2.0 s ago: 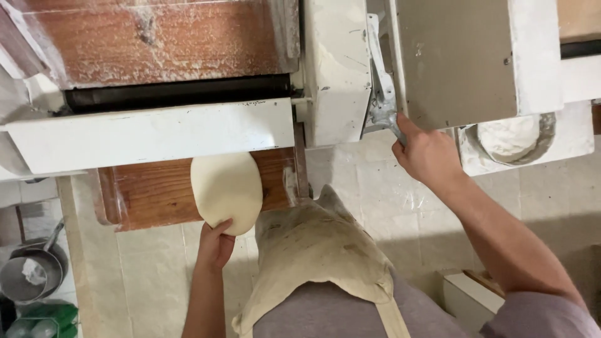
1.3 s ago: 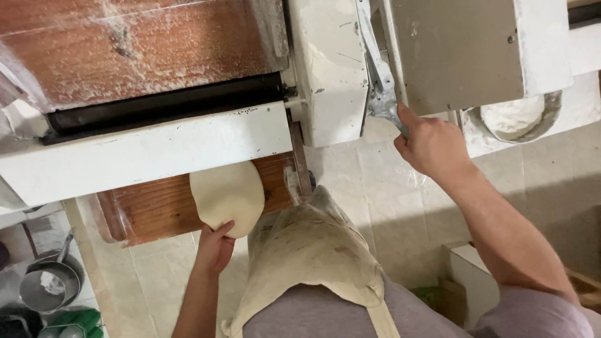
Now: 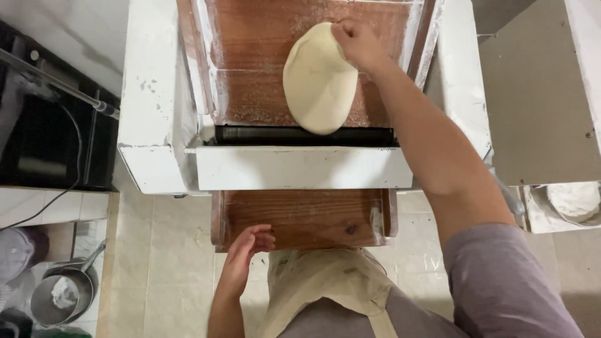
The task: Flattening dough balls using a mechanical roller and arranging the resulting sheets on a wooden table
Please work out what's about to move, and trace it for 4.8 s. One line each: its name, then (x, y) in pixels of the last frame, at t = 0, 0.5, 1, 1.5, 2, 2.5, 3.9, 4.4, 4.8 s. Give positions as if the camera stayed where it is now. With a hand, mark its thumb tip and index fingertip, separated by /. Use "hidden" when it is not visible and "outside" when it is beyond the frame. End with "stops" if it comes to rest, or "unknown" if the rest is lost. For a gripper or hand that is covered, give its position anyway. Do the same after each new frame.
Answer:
oval dough sheet: (319, 80) (312, 107) (317, 131) (317, 225) outside outside outside outside outside
left hand: (253, 234)/(270, 228) (306, 182)/(305, 172) (306, 187)/(299, 170) (309, 268)/(308, 259) (347, 331)/(354, 324) (486, 324)/(476, 332) outside outside outside
right hand: (333, 25)/(348, 42) (321, 138)/(309, 144) (328, 196)/(329, 188) (321, 254)/(318, 253) outside outside outside outside outside

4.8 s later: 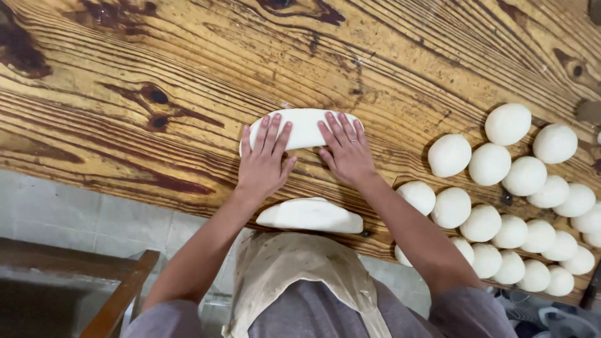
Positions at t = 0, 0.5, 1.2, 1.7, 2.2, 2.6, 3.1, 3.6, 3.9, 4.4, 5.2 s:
oval dough sheet: (301, 129) (309, 145) (322, 180) stops
round dough ball: (416, 199) (416, 199) (416, 199) (416, 199) (412, 212) (296, 204) (289, 201) (294, 204) stops
round dough ball: (449, 155) (449, 155) (449, 155) (445, 156) (442, 176) (350, 220) (340, 209) (348, 207) stops
pale dough piece: (405, 253) (405, 253) (405, 253) (405, 253) (405, 253) (405, 253) (405, 253) (415, 249) (413, 251) (404, 260) (390, 233)
round dough ball: (489, 164) (489, 164) (489, 164) (489, 164) (489, 164) (489, 164) (489, 164) (489, 164) (489, 164) (496, 167) (437, 147)
left hand: (295, 157)/(290, 123) (280, 170)/(272, 152) (286, 187)/(283, 172) (412, 207)/(403, 177) (419, 238)/(419, 202) (307, 231)/(295, 190) (299, 225)/(292, 181) (359, 265)/(366, 242) (414, 255)/(417, 234) (424, 277)/(418, 258) (421, 241)/(416, 220)
right hand: (319, 150)/(319, 122) (329, 171)/(346, 155) (467, 158)/(487, 152) (456, 154)/(474, 139) (435, 189)/(457, 164) (351, 249)/(348, 209) (352, 228)/(360, 206) (426, 257)/(438, 251) (413, 263)/(437, 257) (513, 176)/(534, 160) (433, 168)/(452, 131)

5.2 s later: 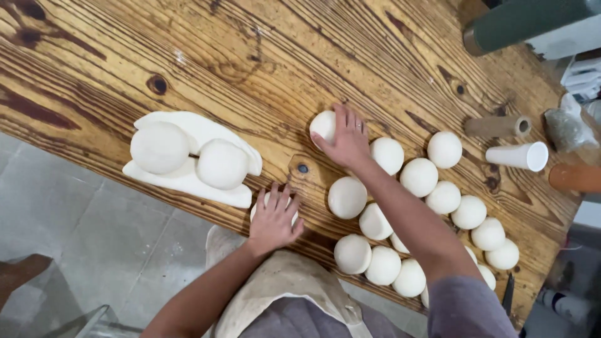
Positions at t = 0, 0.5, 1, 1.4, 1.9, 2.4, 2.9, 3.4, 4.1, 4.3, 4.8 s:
pale dough piece: (274, 212) (272, 204) (280, 217) (263, 276) outside outside outside outside outside outside outside
round dough ball: (329, 130) (326, 129) (332, 137) (321, 166) outside outside outside stops
left hand: (301, 219)/(298, 196) (304, 212)/(303, 179) (285, 235)/(296, 197) (271, 289)/(257, 268) outside outside outside outside outside outside outside
right hand: (311, 136)/(332, 104) (293, 114)/(295, 84) (324, 162)/(324, 123) (311, 196)/(310, 165) outside outside outside outside outside outside outside

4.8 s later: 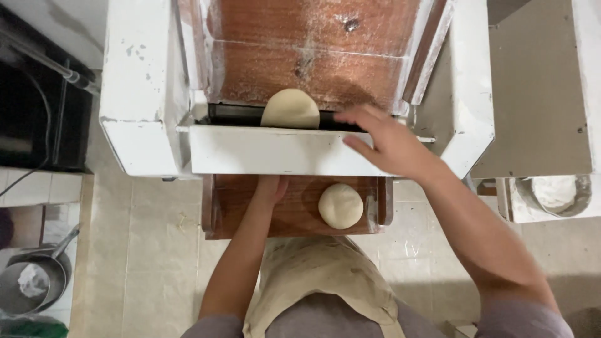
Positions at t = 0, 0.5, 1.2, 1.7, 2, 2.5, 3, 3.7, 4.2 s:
gray metal roller lever: (480, 188) (480, 188) (494, 178) (486, 175) (517, 192) hidden hidden (487, 183) (485, 175)
pale dough piece: (291, 111) (299, 122) (312, 208) (308, 208) (333, 231) (334, 103) (327, 100) (352, 114) (379, 194)
left hand: (293, 158)/(289, 147) (280, 166)/(276, 157) (284, 220)/(272, 207) (290, 219)/(274, 209) (315, 236)/(299, 218) (252, 254)/(268, 237) (280, 179)/(263, 164) (288, 186)/(285, 170) (294, 222)/(279, 207)
right hand: (345, 142)/(337, 121) (405, 226)/(403, 213) (483, 186)/(487, 175) (475, 191)/(480, 172) (401, 244)/(402, 213) (335, 72)/(338, 50) (370, 3)/outside (478, 194)/(492, 175) (490, 183)/(489, 164)

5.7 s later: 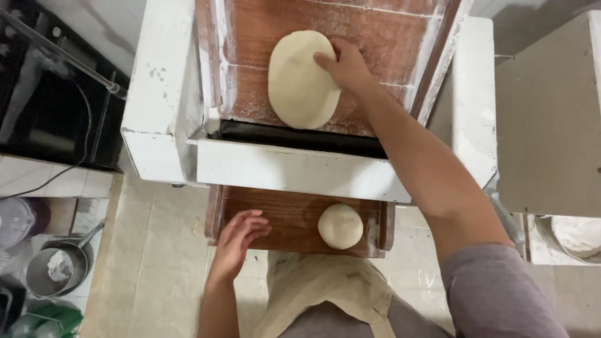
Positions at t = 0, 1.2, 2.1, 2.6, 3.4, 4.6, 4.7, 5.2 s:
pale dough piece: (303, 80) (271, 206) outside outside outside outside outside outside
left hand: (249, 220)/(260, 214) (282, 229)/(281, 213) outside (412, 332)/(414, 329) outside outside outside outside
right hand: (316, 53)/(319, 50) (296, 209)/(302, 204) outside outside outside outside outside outside

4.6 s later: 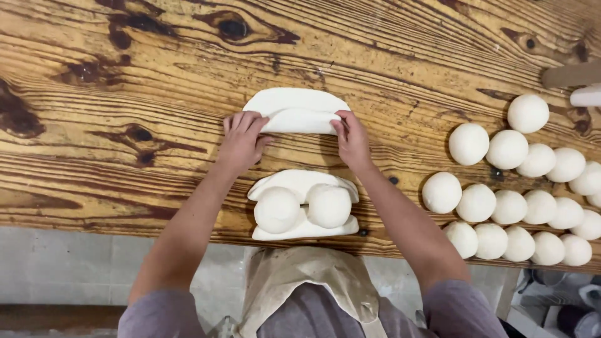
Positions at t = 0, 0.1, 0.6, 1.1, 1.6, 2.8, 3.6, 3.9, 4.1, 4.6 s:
left hand: (270, 140)/(266, 123) (264, 127)/(266, 119) (306, 135)/(301, 104) (295, 117)/(284, 86) (272, 123)/(269, 110) (361, 244)/(362, 239) (436, 272)/(428, 257) outside/(503, 335) outside outside
right hand: (334, 120)/(332, 116) (331, 120)/(331, 115) (306, 134)/(304, 108) (309, 124)/(314, 96) (336, 128)/(348, 114) (392, 317)/(388, 309) outside outside outside outside

